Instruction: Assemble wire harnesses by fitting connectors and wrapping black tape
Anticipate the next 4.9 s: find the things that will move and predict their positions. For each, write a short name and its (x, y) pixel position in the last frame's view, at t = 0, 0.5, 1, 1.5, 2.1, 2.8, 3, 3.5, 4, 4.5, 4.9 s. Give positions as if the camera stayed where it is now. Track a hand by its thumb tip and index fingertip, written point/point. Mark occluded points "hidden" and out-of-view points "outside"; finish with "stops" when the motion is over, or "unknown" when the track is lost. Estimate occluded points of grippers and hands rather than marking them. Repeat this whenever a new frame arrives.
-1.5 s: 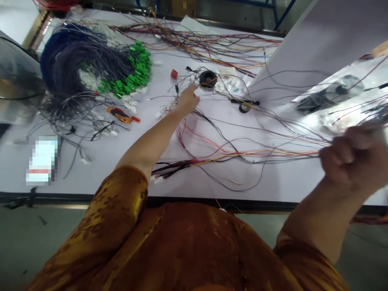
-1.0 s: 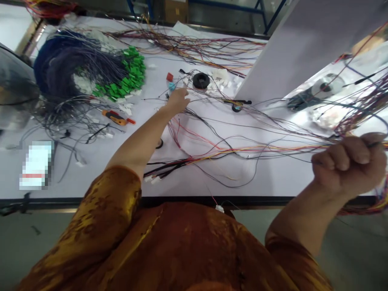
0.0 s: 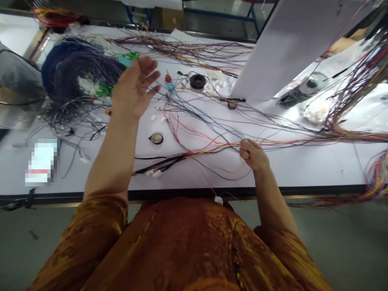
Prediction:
blue wire with light-blue connector: (197, 111) (181, 124) (194, 136) (189, 121) (176, 168) (185, 164) (183, 164) (159, 164) (129, 164) (132, 166) (134, 168)
multicolored wire harness with black taped branches: (215, 147) (215, 147) (215, 147) (215, 147) (215, 147) (201, 151) (198, 151) (160, 157) stops
left hand: (136, 58)/(150, 63) (118, 116)/(124, 118) (214, 132)/(215, 138) (130, 112)/(132, 120) (137, 181)/(137, 184) (157, 172)/(158, 176) (157, 172)/(159, 175) (132, 163)/(140, 169) (113, 160)/(126, 166) (119, 165)/(126, 166) (126, 166)/(132, 166)
right hand: (242, 141)/(247, 147) (244, 125)/(242, 135) (223, 140)/(224, 143) (256, 126)/(256, 131) (190, 142)/(189, 144) (178, 146)/(180, 143) (174, 151)/(172, 149) (139, 155)/(141, 157) (130, 161)/(135, 163) (131, 164)/(136, 165) (135, 166)/(140, 170)

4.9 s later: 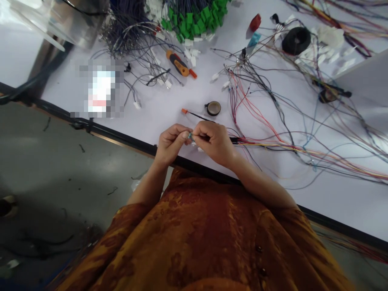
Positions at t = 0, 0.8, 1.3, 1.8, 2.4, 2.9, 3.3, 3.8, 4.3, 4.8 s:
small black tape roll: (213, 108) (212, 111) (188, 120) (198, 118) (187, 127) (196, 135) (204, 118) (210, 126) (216, 134) (223, 131)
blue wire with light-blue connector: (193, 137) (204, 127) (189, 127) (196, 125) (199, 127) (193, 128) (197, 124) (197, 124) (204, 128) (207, 128)
left hand: (187, 132)/(188, 133) (176, 121)/(177, 121) (177, 118)/(179, 122) (176, 118)/(177, 116) (175, 113)/(180, 115) (176, 111)/(179, 116) (178, 118)/(180, 120) (195, 117)/(198, 123) (195, 118)/(199, 123) (192, 115)/(195, 121)
right hand: (195, 135)/(199, 142) (217, 104)/(217, 103) (189, 116)/(194, 116) (195, 101)/(201, 109) (181, 142)/(187, 140) (197, 143)/(192, 135) (205, 113)/(205, 113) (209, 129)/(208, 120) (213, 131)/(210, 123) (224, 129)/(221, 121)

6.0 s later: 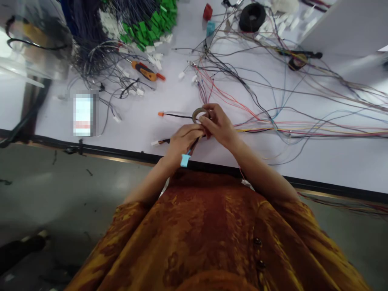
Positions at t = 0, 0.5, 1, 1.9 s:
small black tape roll: (201, 116) (202, 121) (200, 114) (196, 104)
blue wire with light-blue connector: (195, 144) (180, 112) (173, 113) (190, 112)
multicolored wire harness with black taped branches: (252, 131) (252, 131) (252, 131) (242, 136)
left hand: (201, 136)/(202, 135) (197, 122)/(192, 128) (187, 117)/(184, 122) (186, 115)/(182, 114)
right hand: (200, 121)/(203, 113) (195, 127)/(193, 116) (180, 133)/(184, 133) (273, 141)/(276, 137)

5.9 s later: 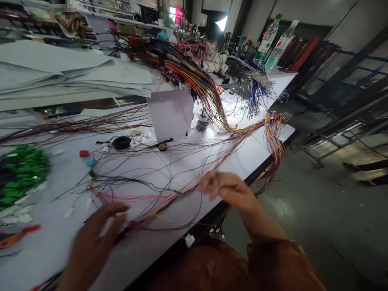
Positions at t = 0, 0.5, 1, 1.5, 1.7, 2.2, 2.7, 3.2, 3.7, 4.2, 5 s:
blue wire with light-blue connector: hidden (43, 289) (43, 289) (43, 289) (43, 289) (43, 289) outside outside outside stops
blue and white wires with white connector: hidden (160, 229) (144, 247) (140, 278) (143, 281) (142, 274) (139, 271) (138, 276) (136, 280) (139, 286) (143, 283)
right hand: (215, 194)/(204, 199) (155, 240)/(153, 246) (214, 184)/(218, 191) (195, 204)/(197, 207) (165, 191)/(164, 194) (179, 189)/(172, 185) (179, 189)/(180, 192) (178, 189)/(182, 192) (181, 190)/(178, 191) (175, 194)/(175, 193) unknown

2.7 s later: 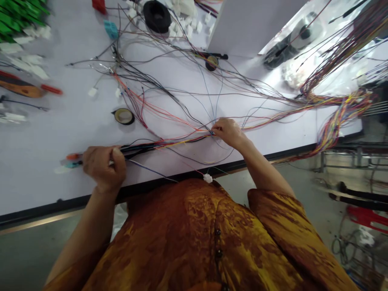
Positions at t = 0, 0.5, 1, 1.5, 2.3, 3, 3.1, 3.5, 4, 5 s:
blue wire with light-blue connector: (80, 163) (78, 174) (104, 164) stops
blue and white wires with white connector: (164, 177) (162, 179) (161, 182) (161, 184) (163, 184) (171, 176) (176, 173) (175, 174) (181, 172) (152, 189)
left hand: (117, 151)/(121, 153) (115, 155)/(118, 159) (144, 145)/(147, 141) (154, 142)/(151, 144) (155, 140)/(149, 145) (165, 127)/(175, 120) (166, 119)/(172, 112) (162, 120)/(168, 111) (155, 113)/(157, 97) (110, 148)/(121, 153)

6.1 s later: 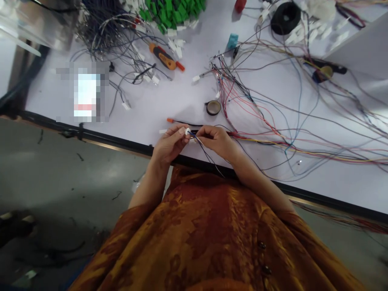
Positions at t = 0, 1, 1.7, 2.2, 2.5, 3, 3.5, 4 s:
blue and white wires with white connector: (211, 160) (210, 167) (198, 135) (226, 140) (242, 159) (244, 140) (225, 162) (214, 160)
left hand: (187, 127)/(187, 128) (196, 134)/(194, 133) (174, 121)/(168, 122) unknown
right hand: (193, 138)/(197, 140) (195, 136)/(200, 143) (204, 144)/(201, 136) (264, 144)/(260, 138) (283, 168)/(279, 165) (306, 147)/(307, 148) (271, 206)/(263, 205) (270, 191)/(273, 183)

